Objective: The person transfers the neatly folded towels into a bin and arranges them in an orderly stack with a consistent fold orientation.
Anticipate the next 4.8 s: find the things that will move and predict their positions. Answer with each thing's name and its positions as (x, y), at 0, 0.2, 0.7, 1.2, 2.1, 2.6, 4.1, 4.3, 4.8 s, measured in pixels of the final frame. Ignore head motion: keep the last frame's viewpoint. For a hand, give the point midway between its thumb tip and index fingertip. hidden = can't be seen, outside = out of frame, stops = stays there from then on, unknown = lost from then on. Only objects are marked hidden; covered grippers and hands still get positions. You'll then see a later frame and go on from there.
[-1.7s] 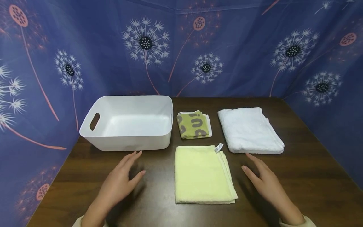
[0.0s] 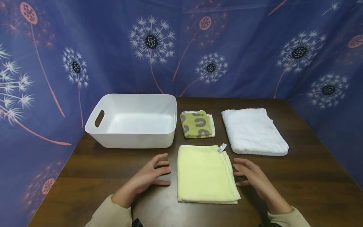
pale yellow folded towel: (206, 174) (206, 174) (206, 174) (205, 174) (205, 173) (204, 170) (198, 153) (196, 149) (191, 143)
left hand: (172, 162) (174, 162) (179, 163) (183, 163) (185, 164) (184, 161) (174, 143) (172, 139) (167, 133)
right hand: (239, 163) (238, 163) (235, 163) (232, 164) (229, 167) (228, 164) (227, 147) (225, 144) (219, 138)

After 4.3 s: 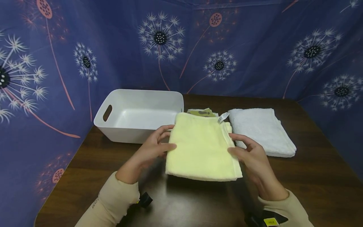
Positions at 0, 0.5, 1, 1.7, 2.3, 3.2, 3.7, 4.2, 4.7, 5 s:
pale yellow folded towel: (202, 147) (197, 140) (192, 137) (186, 130) (181, 125) (175, 120) (172, 117) (168, 114) (165, 111) (161, 109)
left hand: (179, 136) (174, 130) (170, 126) (163, 121) (159, 116) (153, 110) (150, 107) (146, 104) (143, 101) (140, 100)
right hand: (232, 143) (226, 137) (222, 133) (216, 126) (212, 122) (204, 115) (202, 114) (198, 110) (193, 107) (190, 105)

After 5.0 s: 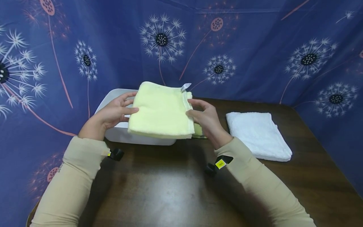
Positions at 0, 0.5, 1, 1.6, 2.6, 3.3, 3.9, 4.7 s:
pale yellow folded towel: (162, 110) (156, 106) (151, 102) (145, 101) (141, 109) (141, 110) (143, 119) (143, 119)
left hand: (141, 100) (135, 96) (131, 92) (128, 91) (128, 100) (128, 102) (128, 107) (126, 102)
right hand: (191, 106) (185, 102) (178, 99) (173, 98) (167, 107) (165, 108) (166, 110) (169, 104)

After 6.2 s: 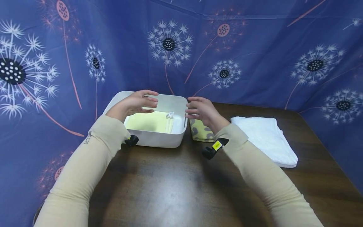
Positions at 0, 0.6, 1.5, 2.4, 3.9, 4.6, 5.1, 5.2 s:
green towel with gray pattern: (202, 131) (202, 131) (202, 131) (202, 131) (202, 131) (211, 127) stops
left hand: (160, 100) (171, 98) (192, 97) (203, 102) (213, 117) (209, 122) (204, 123) (204, 123)
right hand: (192, 101) (200, 100) (211, 101) (224, 101) (231, 112) (230, 117) (230, 122) (230, 123)

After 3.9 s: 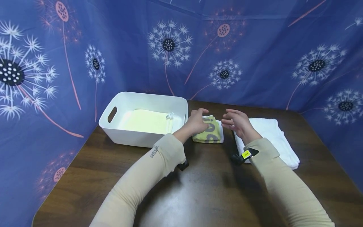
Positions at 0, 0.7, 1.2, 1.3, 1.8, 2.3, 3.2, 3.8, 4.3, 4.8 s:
green towel with gray pattern: (209, 130) (209, 129) (208, 129) (209, 129) (207, 128) (206, 128) (210, 125) (214, 124) (217, 122) (219, 119)
left hand: (213, 118) (209, 122) (204, 123) (204, 124) (199, 123) (197, 125) (201, 122) (206, 120) (208, 118) (211, 114)
right hand: (231, 112) (231, 118) (230, 122) (230, 123) (227, 126) (223, 128) (225, 126) (230, 124) (232, 122) (235, 119)

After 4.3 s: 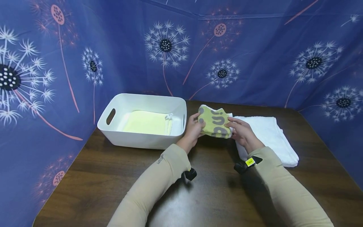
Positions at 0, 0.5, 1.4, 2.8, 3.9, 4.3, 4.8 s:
green towel with gray pattern: (215, 122) (217, 119) (218, 115) (212, 108) (202, 103) (199, 103) (194, 102)
left hand: (206, 118) (209, 114) (210, 110) (202, 103) (192, 99) (187, 99) (183, 98)
right hand: (231, 121) (233, 118) (235, 114) (229, 106) (220, 102) (216, 101) (211, 101)

